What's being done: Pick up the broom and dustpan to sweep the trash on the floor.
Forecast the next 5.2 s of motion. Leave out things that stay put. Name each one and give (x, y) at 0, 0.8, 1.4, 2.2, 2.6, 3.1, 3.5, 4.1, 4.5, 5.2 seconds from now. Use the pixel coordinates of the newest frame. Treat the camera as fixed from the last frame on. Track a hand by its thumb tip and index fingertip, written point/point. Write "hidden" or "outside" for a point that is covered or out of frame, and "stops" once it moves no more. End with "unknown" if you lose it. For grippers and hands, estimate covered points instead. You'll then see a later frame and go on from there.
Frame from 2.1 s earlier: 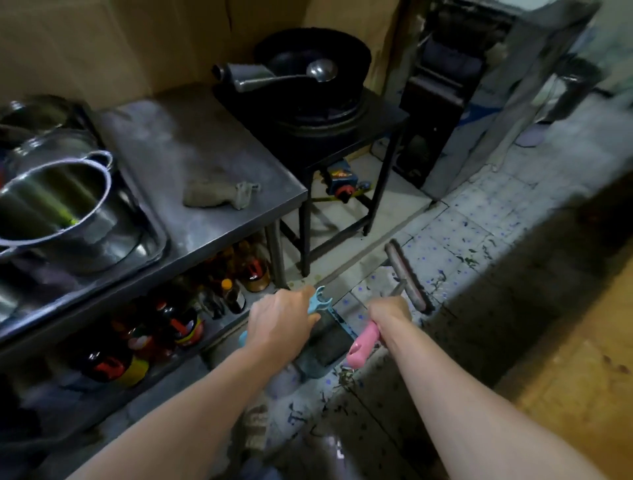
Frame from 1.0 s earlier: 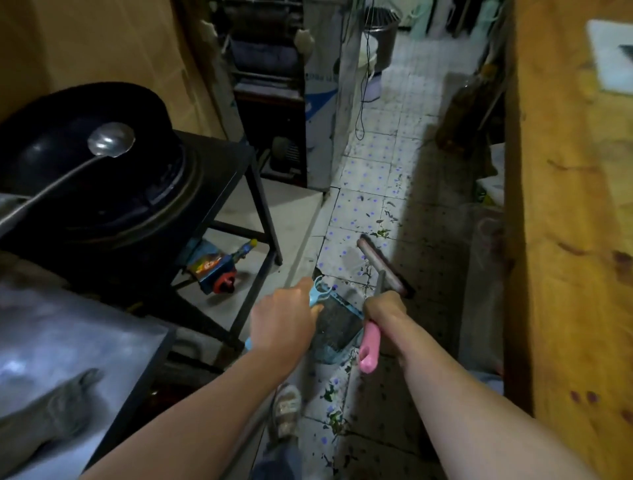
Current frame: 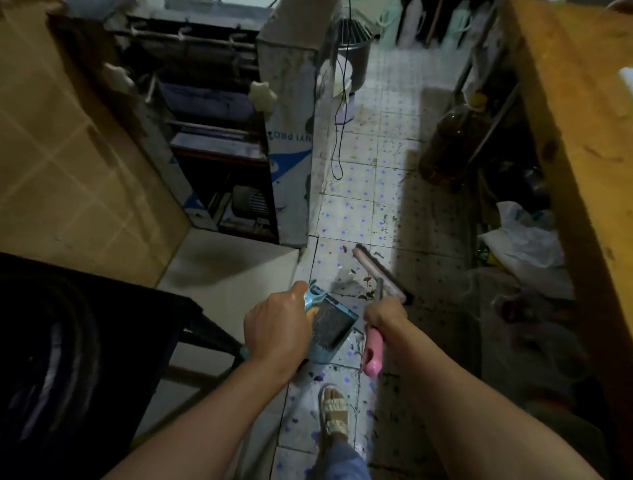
broom with pink handle: (379, 291) (365, 209) (363, 250) (361, 330) (407, 289) (431, 289) (406, 338) (364, 419) (360, 370) (349, 327)
light blue long-handled dustpan: (328, 325) (344, 204) (335, 236) (309, 331) (371, 277) (405, 262) (386, 319) (300, 468) (313, 408) (315, 360)
left hand: (316, 297)/(306, 282) (337, 191)/(328, 184) (330, 223)/(321, 215) (306, 295)/(293, 287) (366, 254)/(355, 247) (400, 247)/(393, 238) (384, 297)/(377, 283) (303, 409)/(292, 394) (309, 364)/(298, 352) (313, 345)/(301, 330)
right hand: (370, 309)/(374, 312) (362, 221)/(365, 221) (362, 266)/(367, 267) (367, 342)/(372, 343) (405, 308)/(411, 310) (428, 305)/(431, 309) (404, 358)/(408, 361) (361, 442)/(364, 437) (359, 390)/(362, 392) (349, 347)/(354, 345)

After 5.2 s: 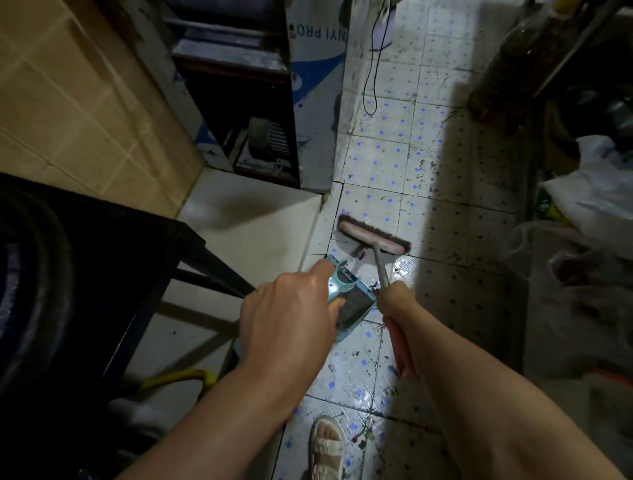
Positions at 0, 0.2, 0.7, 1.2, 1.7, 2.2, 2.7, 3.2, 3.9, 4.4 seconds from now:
broom with pink handle: (382, 274) (382, 305) (371, 454) outside (452, 458) outside outside outside outside outside
light blue long-handled dustpan: (350, 302) (344, 362) outside outside outside outside outside outside outside outside
left hand: (348, 281)/(331, 262) (343, 335)/(325, 316) outside outside outside outside outside outside outside outside
right hand: (382, 296)/(387, 295) (388, 333)/(393, 329) outside outside outside outside outside outside outside outside

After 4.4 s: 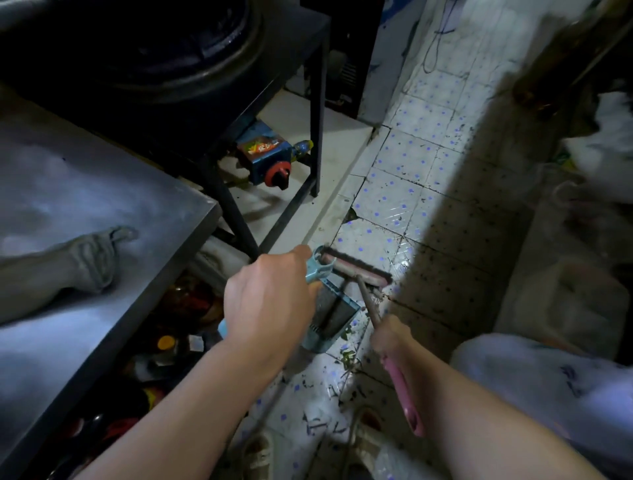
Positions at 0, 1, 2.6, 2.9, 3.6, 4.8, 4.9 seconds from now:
broom with pink handle: (371, 308) (426, 326) (341, 379) (355, 340) (361, 379) outside outside
light blue long-handled dustpan: (329, 314) (357, 363) outside outside outside outside outside
pile of vegetable and paper scraps: hidden (380, 370) (315, 394) (336, 389) (350, 401) outside outside
left hand: (320, 267)/(305, 259) (348, 328)/(333, 306) (196, 464)/(171, 464) (238, 460)/(208, 418) outside outside outside
right hand: (378, 335)/(382, 330) (413, 354)/(420, 349) (326, 416)/(338, 407) (352, 368)/(357, 358) (367, 422)/(366, 406) outside outside

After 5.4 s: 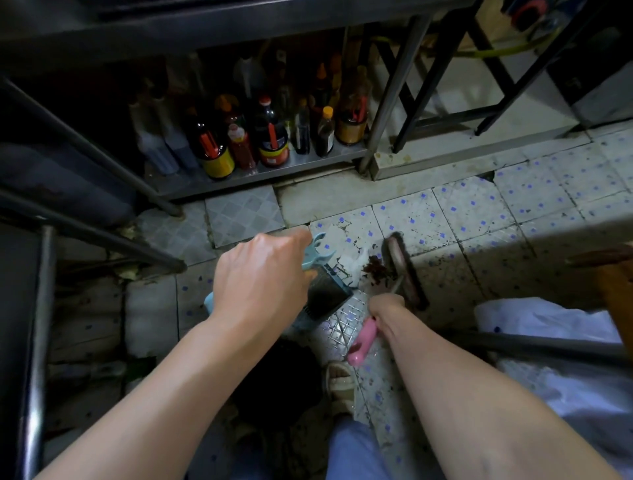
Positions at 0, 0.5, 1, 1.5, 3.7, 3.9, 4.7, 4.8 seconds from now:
broom with pink handle: (396, 288) (329, 290) (335, 261) (350, 284) (282, 318) (281, 319) (275, 305) (259, 314)
light blue long-handled dustpan: (322, 295) (217, 304) (236, 289) (284, 301) (240, 329) (237, 334) (196, 320) (193, 327)
pile of vegetable and paper scraps: (374, 270) (316, 286) (316, 265) (335, 278) hidden hidden (210, 304) (205, 308)
left hand: (318, 255)/(306, 228) (219, 268)/(214, 240) (237, 255)/(232, 228) (277, 264)/(270, 234) (239, 290)/(235, 273) (233, 298)/(225, 282) (178, 293)/(174, 266) (174, 297)/(171, 271)
right hand: (371, 309)/(376, 307) (307, 307)/(312, 307) (325, 285)/(332, 285) (348, 317)/(352, 310) (272, 337)/(275, 336) (274, 339)/(281, 339) (260, 335)/(266, 328) (243, 346)/(245, 334)

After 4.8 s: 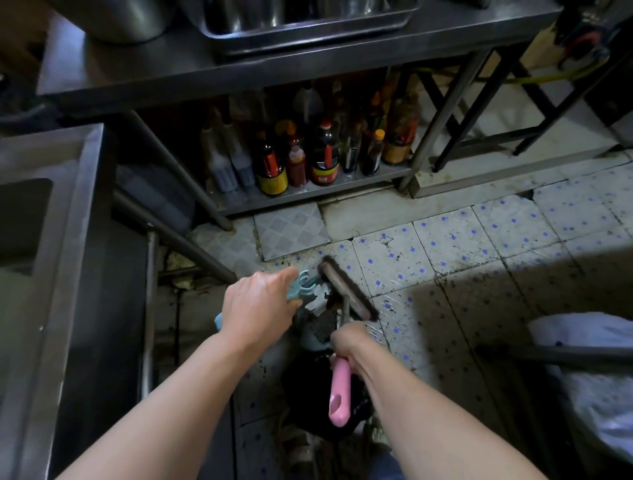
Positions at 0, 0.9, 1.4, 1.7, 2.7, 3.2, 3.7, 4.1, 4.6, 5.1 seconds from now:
broom with pink handle: (345, 314) (409, 322) (434, 327) (395, 336) (360, 295) (303, 336) (318, 344) (393, 344) (402, 342) (384, 340)
light blue long-handled dustpan: (316, 316) (364, 340) (404, 336) (386, 343) (289, 328) (270, 345) (279, 358) (348, 354) (371, 339) (356, 343)
pile of vegetable and paper scraps: (320, 301) (369, 334) (413, 329) (394, 330) (294, 323) (293, 340) (292, 358) (353, 352) (380, 338) (365, 338)
left hand: (300, 288)/(294, 267) (348, 316)/(337, 302) (387, 315)/(378, 290) (382, 314)/(376, 297) (270, 297)/(267, 275) (259, 310)/(255, 292) (270, 322)/(263, 308) (338, 325)/(335, 302) (359, 312)/(358, 293) (350, 310)/(348, 283)
right hand: (334, 343)/(332, 333) (397, 347)/(399, 346) (419, 349)/(419, 348) (375, 355)/(377, 355) (354, 317)/(358, 316) (283, 362)/(284, 360) (308, 373)/(305, 368) (382, 364)/(383, 363) (391, 363)/(384, 362) (375, 363)/(375, 359)

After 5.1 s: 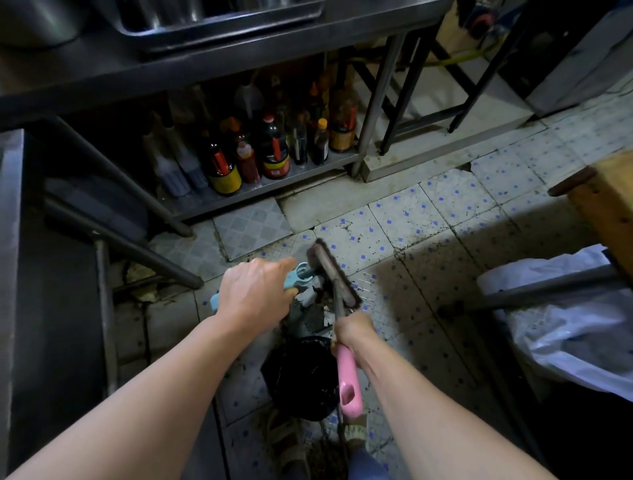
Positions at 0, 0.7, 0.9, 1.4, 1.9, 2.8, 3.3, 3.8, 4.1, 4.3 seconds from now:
broom with pink handle: (339, 305) (312, 305) (303, 307) (310, 313) (325, 315) (412, 419) outside outside outside outside
light blue long-handled dustpan: (307, 305) (280, 306) (274, 310) (263, 325) (263, 364) outside hidden hidden outside outside
pile of vegetable and paper scraps: (314, 299) (285, 295) (279, 299) (273, 320) (274, 352) outside hidden hidden outside outside
left hand: (296, 276)/(294, 253) (270, 280)/(268, 263) (264, 283)/(261, 262) (253, 293)/(247, 272) (248, 324)/(231, 304) outside unknown
right hand: (334, 327)/(334, 324) (300, 328)/(302, 320) (286, 325)/(290, 325) (303, 338)/(305, 331) (328, 345)/(326, 340) (436, 450)/(417, 430) outside outside outside outside

